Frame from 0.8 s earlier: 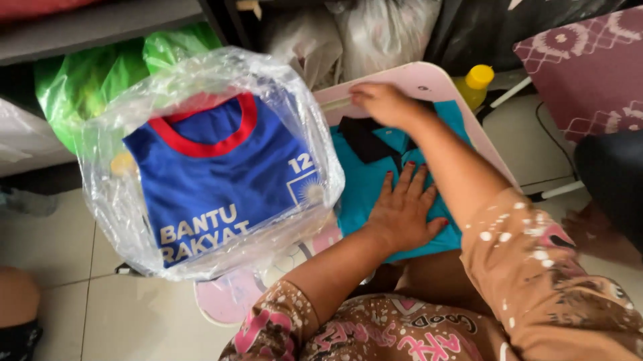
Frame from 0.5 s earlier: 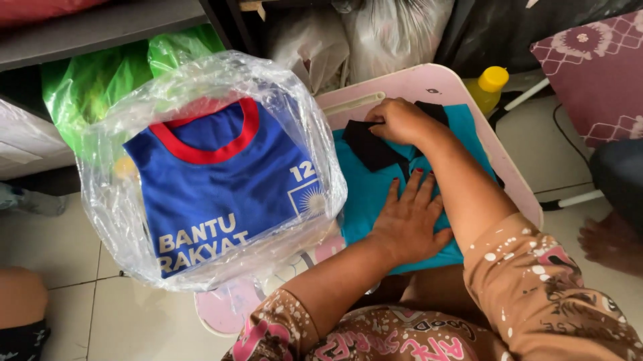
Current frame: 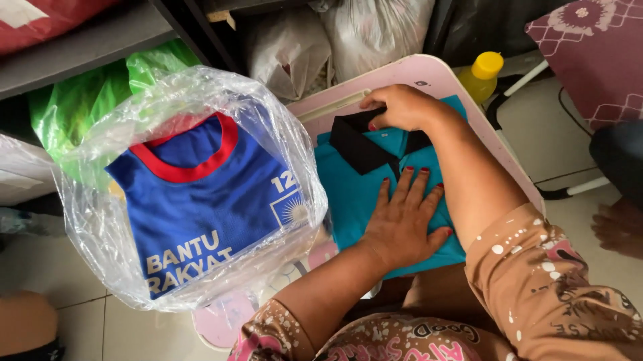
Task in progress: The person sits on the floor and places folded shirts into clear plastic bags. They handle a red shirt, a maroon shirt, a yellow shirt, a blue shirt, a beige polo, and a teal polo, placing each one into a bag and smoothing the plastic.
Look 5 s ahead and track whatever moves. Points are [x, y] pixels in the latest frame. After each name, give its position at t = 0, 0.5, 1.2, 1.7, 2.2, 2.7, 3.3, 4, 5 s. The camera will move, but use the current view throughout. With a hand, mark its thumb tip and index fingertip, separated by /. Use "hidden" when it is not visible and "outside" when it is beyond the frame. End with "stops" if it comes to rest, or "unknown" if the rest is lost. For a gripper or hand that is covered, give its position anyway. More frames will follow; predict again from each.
left hand: [445, 229]/[437, 186] [446, 228]/[437, 186] [444, 231]/[435, 186] [444, 230]/[435, 188] [441, 229]/[434, 188] [439, 226]/[432, 185] [441, 229]/[435, 185] [445, 216]/[414, 171] [408, 186]/[375, 152]
right hand: [375, 128]/[367, 111] [386, 112]/[379, 99] [404, 112]/[405, 95] [395, 114]/[393, 104] [369, 120]/[364, 114] [353, 120]/[346, 114] [352, 105]/[342, 99] [424, 96]/[423, 83] [359, 109]/[354, 90]

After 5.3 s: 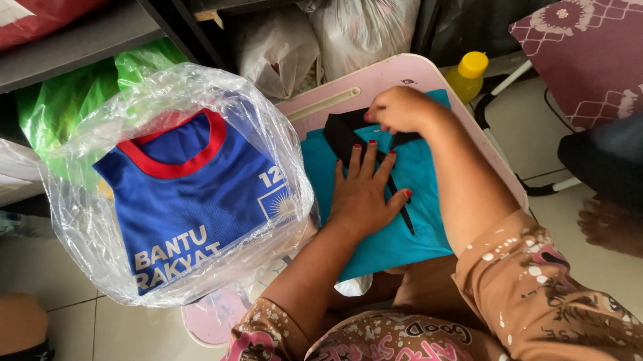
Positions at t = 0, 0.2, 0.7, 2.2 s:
right hand: [374, 118]/[371, 119] [380, 98]/[371, 95] [410, 97]/[402, 87] [372, 124]/[370, 98]

